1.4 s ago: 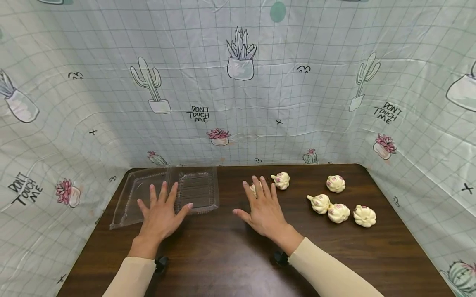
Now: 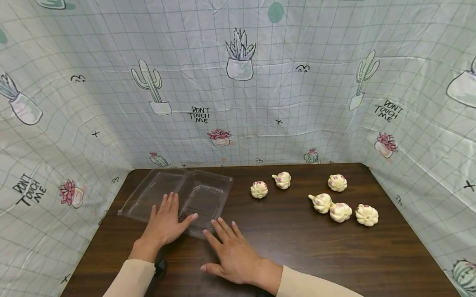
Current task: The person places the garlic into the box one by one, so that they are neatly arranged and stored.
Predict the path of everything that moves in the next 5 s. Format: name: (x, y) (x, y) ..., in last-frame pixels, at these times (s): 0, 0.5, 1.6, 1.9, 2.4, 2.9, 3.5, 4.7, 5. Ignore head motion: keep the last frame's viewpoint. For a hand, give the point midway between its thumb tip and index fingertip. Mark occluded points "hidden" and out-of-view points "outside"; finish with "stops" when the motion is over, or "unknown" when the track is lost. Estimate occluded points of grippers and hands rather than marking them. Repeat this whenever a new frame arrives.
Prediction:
clear plastic clamshell box: (181, 196) (188, 206) (214, 216) (218, 216) stops
left hand: (189, 203) (192, 211) (201, 213) (203, 210) (196, 202) (191, 208) (190, 213) stops
right hand: (205, 245) (213, 231) (245, 241) (247, 250) (248, 242) stops

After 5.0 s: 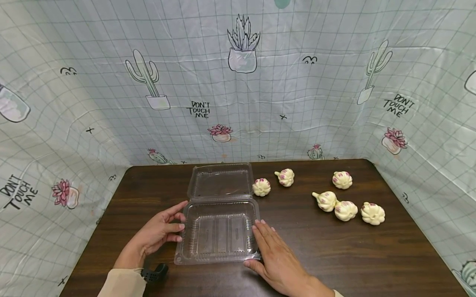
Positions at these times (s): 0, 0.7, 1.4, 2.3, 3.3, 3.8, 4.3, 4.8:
garlic bulb: (261, 186) (261, 186) (261, 186) (261, 187) (267, 183) (269, 183) stops
right hand: (251, 242) (254, 230) (270, 188) (263, 181) (268, 180) stops

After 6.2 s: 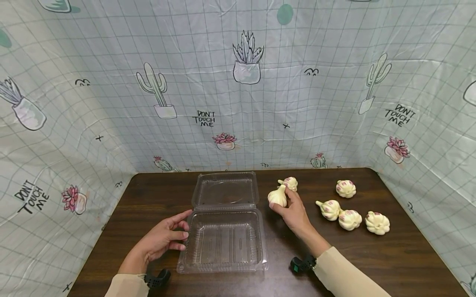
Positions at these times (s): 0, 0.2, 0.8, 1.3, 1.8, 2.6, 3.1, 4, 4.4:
clear plastic clamshell box: (225, 223) (225, 223) (225, 222) (227, 223) (233, 218) (239, 217) stops
garlic bulb: (277, 197) (277, 197) (277, 200) (277, 202) (277, 200) (257, 199) (232, 211) (225, 218) (222, 220)
left hand: (193, 220) (193, 220) (194, 220) (196, 221) (203, 215) (208, 215) stops
right hand: (276, 195) (276, 196) (275, 198) (277, 197) (278, 195) (258, 194) (232, 206) (227, 212) (224, 215)

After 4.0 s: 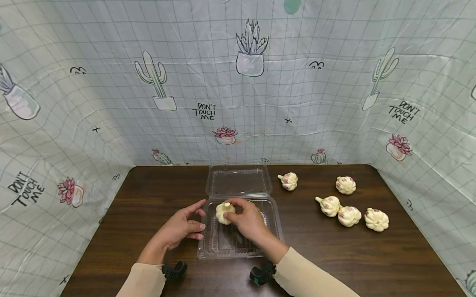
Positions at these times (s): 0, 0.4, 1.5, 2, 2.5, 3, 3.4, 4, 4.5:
right hand: (227, 208) (223, 211) (224, 215) (223, 214) (224, 211) (249, 187) (274, 171) (284, 173) (286, 176)

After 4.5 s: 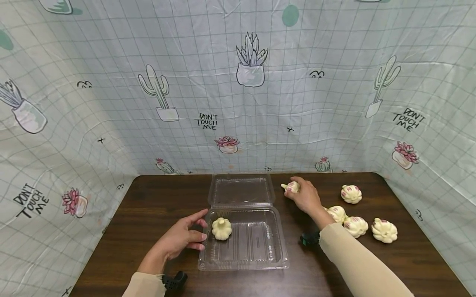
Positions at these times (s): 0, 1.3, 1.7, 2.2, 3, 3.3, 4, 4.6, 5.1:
garlic bulb: (293, 189) (294, 187) (294, 190) (290, 192) (276, 197) (270, 199) (254, 210) (242, 221) (243, 225)
right hand: (290, 184) (292, 185) (295, 187) (288, 188) (280, 191) (274, 195) (258, 204) (244, 215) (244, 219)

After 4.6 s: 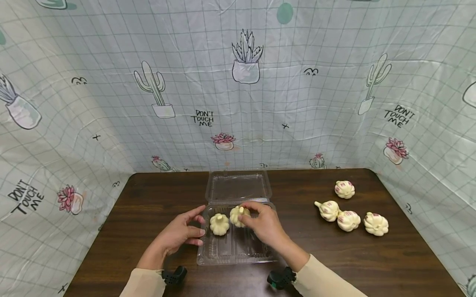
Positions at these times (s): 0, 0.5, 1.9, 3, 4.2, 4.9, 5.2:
right hand: (240, 210) (240, 215) (240, 218) (275, 196) (325, 198) (325, 203) (324, 202)

